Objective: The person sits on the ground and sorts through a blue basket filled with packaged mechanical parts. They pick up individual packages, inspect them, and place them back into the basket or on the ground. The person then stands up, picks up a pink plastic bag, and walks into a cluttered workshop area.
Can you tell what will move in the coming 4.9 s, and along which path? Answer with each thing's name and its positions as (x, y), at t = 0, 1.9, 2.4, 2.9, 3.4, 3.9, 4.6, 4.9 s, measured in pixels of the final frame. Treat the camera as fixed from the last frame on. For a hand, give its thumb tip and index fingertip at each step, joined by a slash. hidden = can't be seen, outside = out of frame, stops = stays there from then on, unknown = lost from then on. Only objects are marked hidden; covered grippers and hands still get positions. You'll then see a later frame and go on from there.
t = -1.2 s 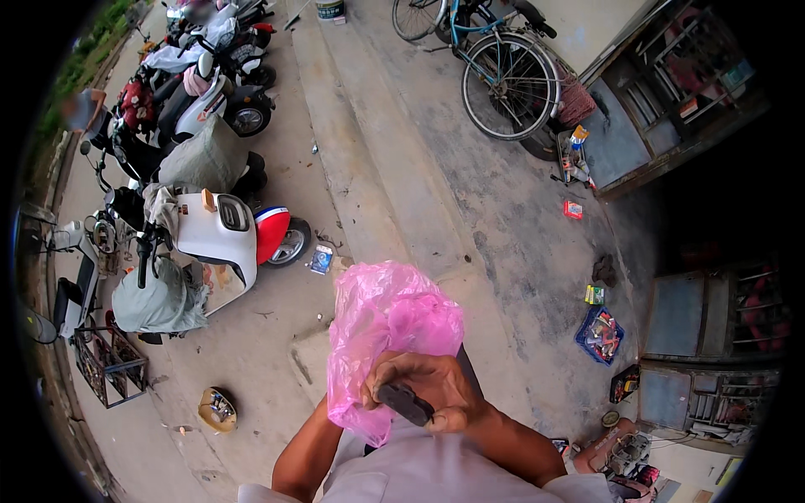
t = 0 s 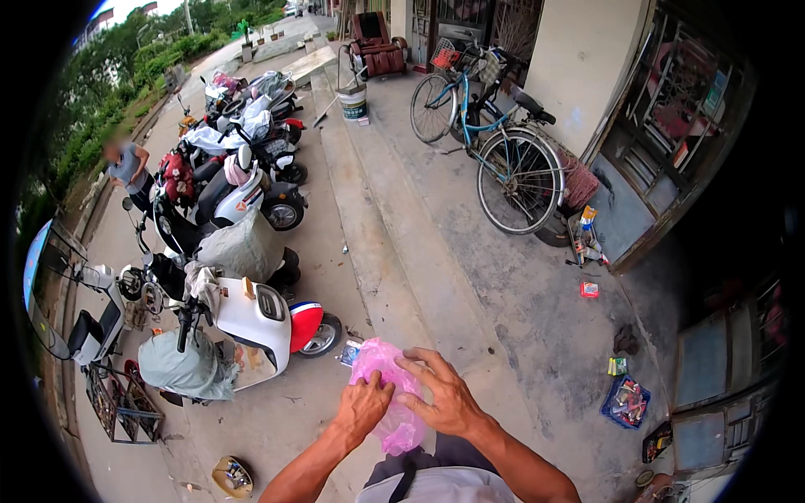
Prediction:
pink plastic bag: (390, 392) (448, 153) (419, 102) (393, 73) (407, 45) (431, 35) (487, 34) (502, 26)
left hand: (380, 395)/(383, 385) (444, 144)/(443, 147) (421, 106)/(419, 94) (393, 73)/(394, 65) (391, 56)/(394, 52) (375, 82)/(373, 84) (435, 57)/(433, 57) (436, 69)/(433, 71)
right hand: (407, 392)/(405, 360) (460, 141)/(451, 144) (421, 98)/(414, 105) (392, 70)/(387, 74) (412, 43)/(408, 45) (437, 34)/(433, 35) (490, 34)/(489, 36) (503, 25)/(503, 26)

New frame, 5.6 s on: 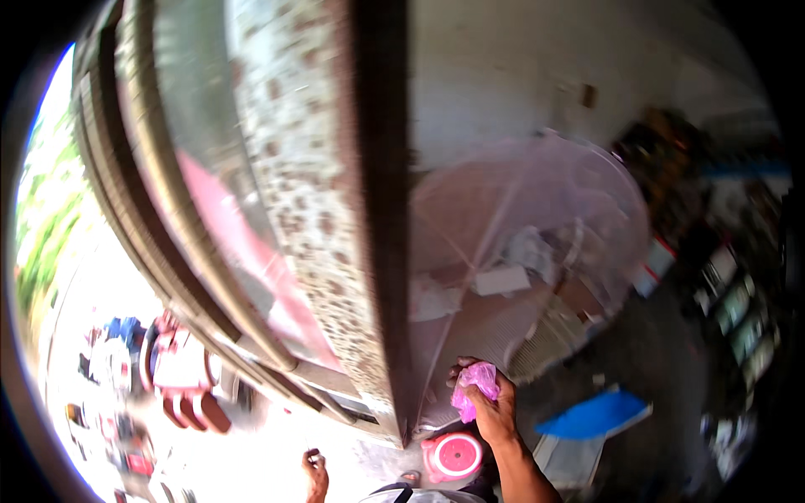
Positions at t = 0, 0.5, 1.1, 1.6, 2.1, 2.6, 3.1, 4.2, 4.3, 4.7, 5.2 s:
pink plastic bag: (474, 389) (414, 333) (378, 345) (328, 419) (232, 475) (178, 473) (335, 485) outside outside hidden hidden
barred metal door leaf with grey frame: (252, 239) (272, 280) (256, 319) (263, 359) (189, 384) (175, 374) (175, 403) hidden hidden hidden hidden
left hand: (319, 458)/(315, 453) outside unknown
right hand: (461, 389)/(461, 365) (400, 346)/(392, 328) (365, 361)/(359, 354) (312, 447)/(302, 424) (233, 492)/(212, 462) (194, 495)/(165, 461) (324, 490)/(321, 486) outside outside unknown

